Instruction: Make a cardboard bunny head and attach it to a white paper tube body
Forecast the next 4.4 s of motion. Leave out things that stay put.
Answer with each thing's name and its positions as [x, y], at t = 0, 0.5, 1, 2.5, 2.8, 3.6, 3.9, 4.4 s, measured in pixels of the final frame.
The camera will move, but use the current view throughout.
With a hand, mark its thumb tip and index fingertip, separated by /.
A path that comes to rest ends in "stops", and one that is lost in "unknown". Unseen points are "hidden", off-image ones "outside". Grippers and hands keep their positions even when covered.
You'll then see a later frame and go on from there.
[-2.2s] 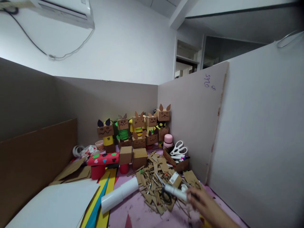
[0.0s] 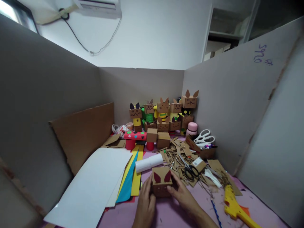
cardboard bunny head with red ears: [161, 182] [165, 186] [165, 192] [167, 198] [165, 198] [163, 192] stops
left hand: [154, 193]/[153, 176] [161, 195]/[157, 175] [161, 193]/[156, 178] [155, 194]/[150, 179] [154, 202]/[159, 197] [157, 206]/[162, 202] [157, 203]/[161, 201] [157, 203]/[161, 201]
right hand: [169, 186]/[167, 168] [174, 190]/[170, 172] [174, 192]/[171, 175] [177, 196]/[173, 173] [175, 198]/[173, 174] [169, 205]/[175, 178] stops

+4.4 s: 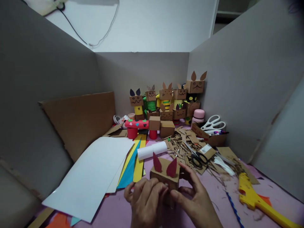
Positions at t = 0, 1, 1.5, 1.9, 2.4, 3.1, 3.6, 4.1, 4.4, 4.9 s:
cardboard bunny head with red ears: [165, 177] [167, 177] [164, 180] [167, 177] [169, 173] [166, 180] [166, 180] [166, 176] stops
left hand: [159, 189]/[164, 188] [157, 189]/[163, 187] [157, 191]/[162, 187] [157, 189]/[163, 186] [163, 186]/[165, 191] [157, 180]/[159, 184] [158, 188]/[165, 183] [161, 190]/[166, 186] [160, 190]/[166, 189] [155, 183]/[158, 186]
right hand: [172, 190]/[179, 164] [173, 191]/[181, 165] [173, 189]/[177, 166] [173, 189]/[180, 165] [176, 186]/[183, 165] [173, 181]/[178, 164] [174, 180]/[178, 165] [172, 186]/[178, 163] [172, 189]/[178, 164] [170, 189]/[176, 165]

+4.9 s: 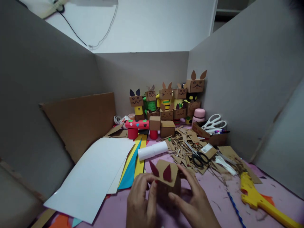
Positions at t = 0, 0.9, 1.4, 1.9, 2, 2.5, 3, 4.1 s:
cardboard bunny head with red ears: [166, 177] [166, 179] [165, 177] [166, 181] [165, 181] [166, 178] [165, 176] [175, 167]
left hand: [156, 184]/[159, 186] [161, 192]/[167, 185] [162, 190]/[168, 189] [159, 188]/[164, 186] [161, 189]/[166, 186] [160, 189]/[166, 187] [159, 188]/[164, 191] [177, 204]/[188, 210]
right hand: [171, 189]/[177, 165] [173, 185]/[177, 165] [170, 189]/[176, 165] [173, 184]/[177, 166] [173, 185]/[177, 166] [170, 188]/[177, 165] [170, 188]/[176, 164] [185, 167]/[188, 154]

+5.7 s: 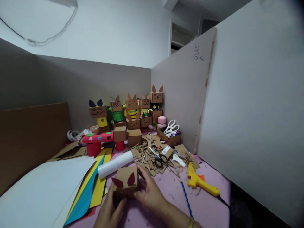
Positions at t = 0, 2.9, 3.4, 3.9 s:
white paper strip: hidden [144, 218] [144, 214] [144, 210]
right hand: [134, 196]/[136, 165] [157, 217]/[151, 221] [158, 162]/[157, 160] unknown

